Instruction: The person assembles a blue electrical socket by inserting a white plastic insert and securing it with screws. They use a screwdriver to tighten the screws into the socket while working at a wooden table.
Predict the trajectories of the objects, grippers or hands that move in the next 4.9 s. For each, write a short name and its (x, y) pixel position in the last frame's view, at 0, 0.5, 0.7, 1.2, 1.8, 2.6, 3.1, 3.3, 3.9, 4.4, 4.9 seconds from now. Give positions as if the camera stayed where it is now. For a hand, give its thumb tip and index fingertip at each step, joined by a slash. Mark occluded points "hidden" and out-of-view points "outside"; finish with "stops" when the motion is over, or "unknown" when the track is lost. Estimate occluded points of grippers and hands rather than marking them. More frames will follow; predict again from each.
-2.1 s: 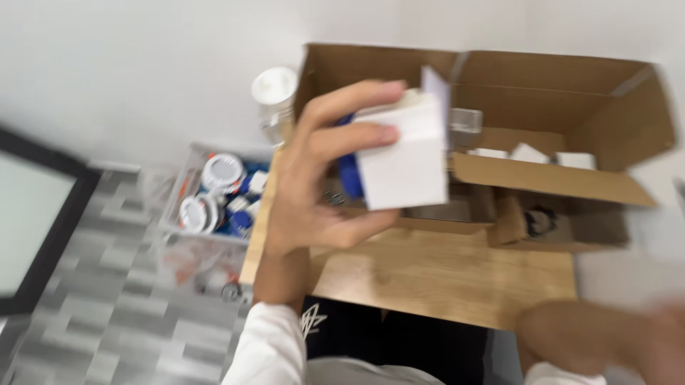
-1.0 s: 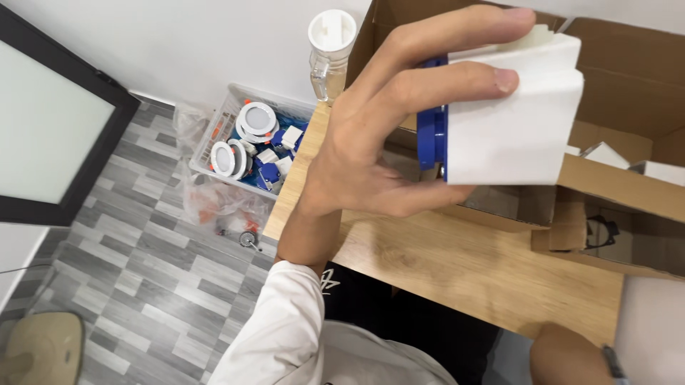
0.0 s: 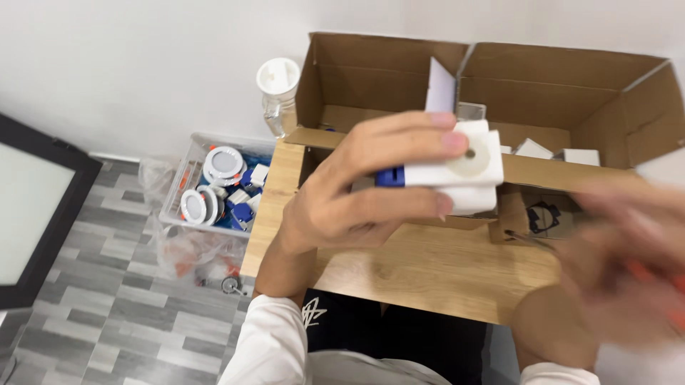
assembled white and blue socket: (444, 169) (472, 180) (463, 189) (472, 183) (377, 226) (228, 198) hidden hidden hidden hidden hidden
orange-handled screwdriver: (632, 267) (598, 239) (572, 263) (509, 244) (504, 289) (515, 329) (492, 337) (541, 341) (499, 294) (484, 273) (484, 260)
blue socket front with black core: hidden hidden hidden hidden hidden hidden hidden hidden hidden (370, 122) (387, 135)
left hand: (430, 195)/(450, 200) (453, 274)/(456, 124) (449, 238)/(463, 142) (455, 224)/(470, 164) (340, 269)/(382, 168) (242, 182)/(226, 194) (250, 144)/(244, 146) (272, 98)/(271, 100) (370, 142)/(365, 131) (364, 145)/(363, 122) (398, 167)/(396, 120)
right hand: (631, 263)/(603, 187) (475, 225)/(525, 159) (480, 231)/(511, 193) (459, 230)/(518, 155) (467, 287)/(475, 219) (468, 321)/(474, 256) (459, 354)/(451, 281) (505, 346)/(510, 271) (495, 302)/(503, 290) (467, 279)/(468, 265) (464, 274)/(461, 256)

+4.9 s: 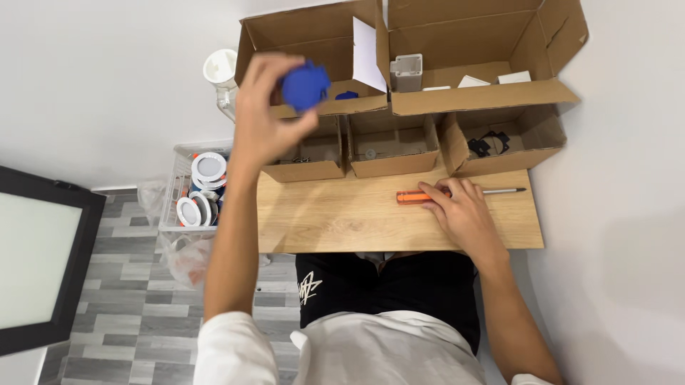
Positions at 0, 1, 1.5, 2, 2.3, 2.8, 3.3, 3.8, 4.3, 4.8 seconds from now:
blue socket front with black core: (305, 87) (351, 225) (358, 222) (360, 224) (369, 221) stops
black square gasket: hidden hidden (483, 144) (432, 177) (396, 210) (366, 242) (369, 215) stops
left hand: (324, 115)/(307, 70) (361, 245)/(355, 216) (376, 238)/(354, 224) (383, 250)/(353, 234) (385, 249)/(362, 230) (359, 251)/(363, 250) (361, 227)/(367, 228) stops
right hand: (429, 211)/(424, 196) (490, 148)/(510, 129) (503, 137)/(497, 135) (450, 193)/(457, 182) (408, 233)/(413, 218) (381, 262)/(380, 247) (389, 226)/(379, 223) (385, 224)/(378, 221) (382, 222)/(378, 221) (382, 227)/(380, 227)

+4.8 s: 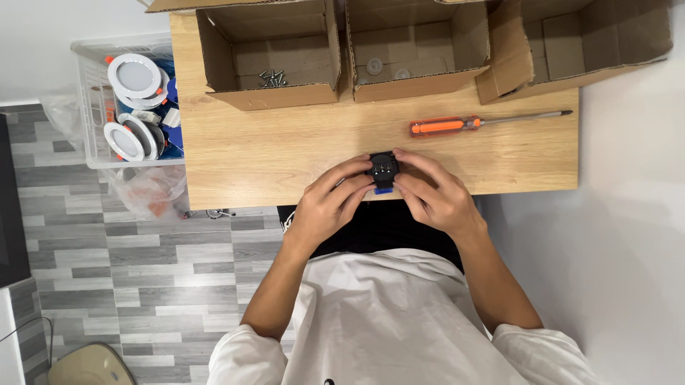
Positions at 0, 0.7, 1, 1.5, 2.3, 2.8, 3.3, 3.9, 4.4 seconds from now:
blue socket front with black core: (383, 171) (383, 174) (382, 175) (380, 179) (386, 178) (399, 177) (402, 179) (404, 177) (366, 151)
black square gasket: (383, 169) (383, 174) (382, 176) (380, 179) (386, 176) (398, 176) (400, 178) (403, 177) (365, 151)
left hand: (375, 187)/(377, 185) (372, 193)/(372, 194) (384, 209)/(371, 197) (383, 207)/(365, 187) (386, 201)/(373, 192) (393, 198)/(404, 169) (388, 190)/(397, 171) (401, 208)/(411, 164) (365, 177)/(372, 137)
right hand: (397, 182)/(394, 182) (401, 187)/(396, 188) (398, 192)/(397, 191) (396, 200)/(392, 197) (410, 185)/(404, 168) (416, 179)/(416, 168) (419, 180)/(418, 172) (427, 176)/(425, 169) (437, 148)/(440, 136)

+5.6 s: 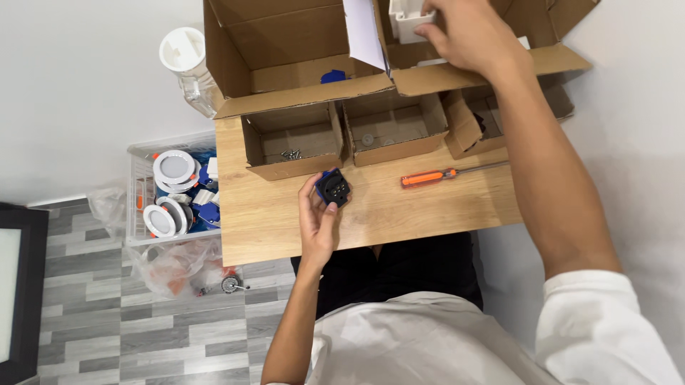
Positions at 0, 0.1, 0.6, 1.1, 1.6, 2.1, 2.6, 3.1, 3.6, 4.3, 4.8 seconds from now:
blue socket front with black core: (333, 187) (332, 189) (324, 203) (370, 220) (382, 221) (383, 220) (381, 221) (382, 217) (384, 217) (385, 217) (390, 208)
black square gasket: (333, 187) (332, 189) (324, 203) hidden hidden hidden hidden hidden hidden hidden hidden
white plastic socket housing: (411, 20) (421, 17) (383, 209) (388, 221) (384, 220) (383, 221) (382, 220) (384, 218) (386, 219) (387, 219) (387, 213)
round translucent white insert: (387, 143) (387, 143) (387, 143) (387, 143) (387, 143) (387, 143) (387, 143) (387, 143) hidden hidden (399, 128)
left hand: (335, 210)/(324, 183) (333, 215)/(322, 183) (317, 220)/(314, 189) (385, 247)/(365, 204) (390, 243)/(378, 200) (396, 243)/(386, 203) (396, 240)/(389, 215) (387, 225)/(376, 190) (390, 135)/(416, 135) (384, 141)/(399, 146) (393, 140)/(396, 134)
right hand: (422, 35)/(429, 27) (428, 42)/(443, 35) (391, 234)/(403, 212) (391, 246)/(408, 217) (392, 246)/(409, 218) (394, 245)/(409, 218) (393, 246)/(406, 218) (391, 242)/(381, 218) (392, 242)/(383, 217) (394, 242)/(384, 218) (396, 235)/(391, 205)

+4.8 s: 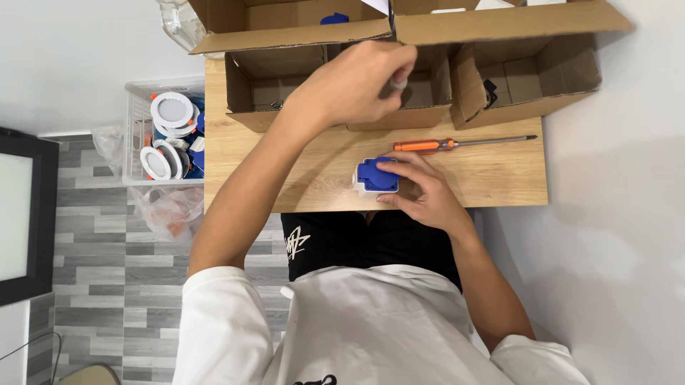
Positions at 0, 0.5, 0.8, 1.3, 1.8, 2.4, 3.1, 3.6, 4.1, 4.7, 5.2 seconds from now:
orange-handled screwdriver: (454, 143) (454, 143) (454, 143) (454, 143) (454, 143) (454, 143) (454, 143) (454, 143) (454, 143) (454, 147) (515, 191)
blue socket front with black core: (378, 174) (395, 169) (394, 171) (387, 176) (386, 177) (387, 172) (383, 174) stops
round translucent white insert: (397, 83) (350, 161) (353, 174) (355, 180) stops
small cardboard box of screws: (273, 88) (273, 88) (273, 88) (273, 88) (273, 88) (273, 88) (273, 88) (273, 88) (273, 88) (276, 89) (279, 127)
left hand: (388, 97)/(392, 91) (357, 177)/(360, 158) (357, 187)/(357, 171) (360, 191)/(358, 180) (351, 189)/(357, 194) (357, 190)/(357, 171) (361, 196)/(358, 170) (357, 193)/(361, 171) (351, 189)/(359, 170) (273, 131)/(264, 130) (265, 170)/(270, 170)
right hand: (381, 204)/(380, 170) (392, 197)/(400, 161) (390, 197)/(398, 161) (384, 203)/(390, 170) (387, 205)/(392, 169) (386, 200)/(392, 165) (382, 201)/(385, 169) (378, 202)/(380, 172) (411, 176)/(410, 152) (421, 162)/(415, 148) (544, 206)/(554, 179)

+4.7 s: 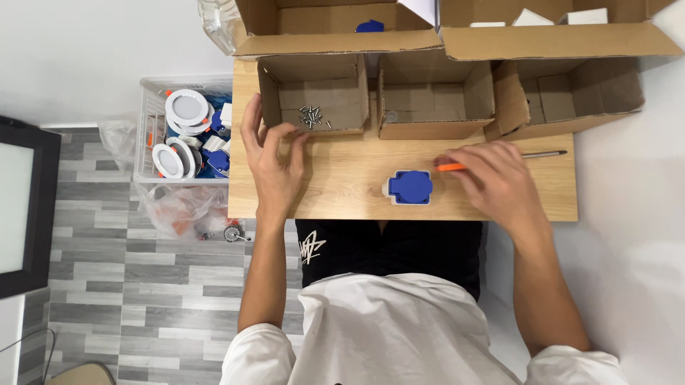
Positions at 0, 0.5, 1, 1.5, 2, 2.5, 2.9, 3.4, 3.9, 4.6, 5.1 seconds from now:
orange-handled screwdriver: (487, 161) (557, 210) (399, 157) (388, 152) (428, 139) (447, 137) (472, 141) (469, 182) (467, 191) (479, 201) (563, 163)
small cardboard box of screws: (314, 96) (315, 135) (321, 137) (320, 132) (317, 105) (319, 105) (318, 111) stops
small metal screw: hidden hidden hidden (317, 141) (323, 118) (330, 110) (330, 119) (330, 178) (333, 191) (354, 201) (439, 202)
left hand: (305, 137)/(298, 136) (295, 177)/(302, 177) (301, 175)/(305, 179) (304, 171)/(305, 176) (307, 147)/(301, 136) (338, 119)/(339, 106) (332, 129)/(331, 123) (331, 187)/(323, 183) (337, 199)/(329, 196) (357, 210)/(354, 203) (433, 230)/(429, 175)
right hand: (454, 175)/(450, 161) (609, 232)/(609, 203) (420, 180)/(435, 166) (402, 171)/(422, 160) (459, 163)/(491, 150) (487, 164)/(525, 153) (523, 167)/(565, 154) (532, 201)/(557, 184) (529, 215)/(555, 201) (533, 223)/(570, 207) (623, 166)/outside

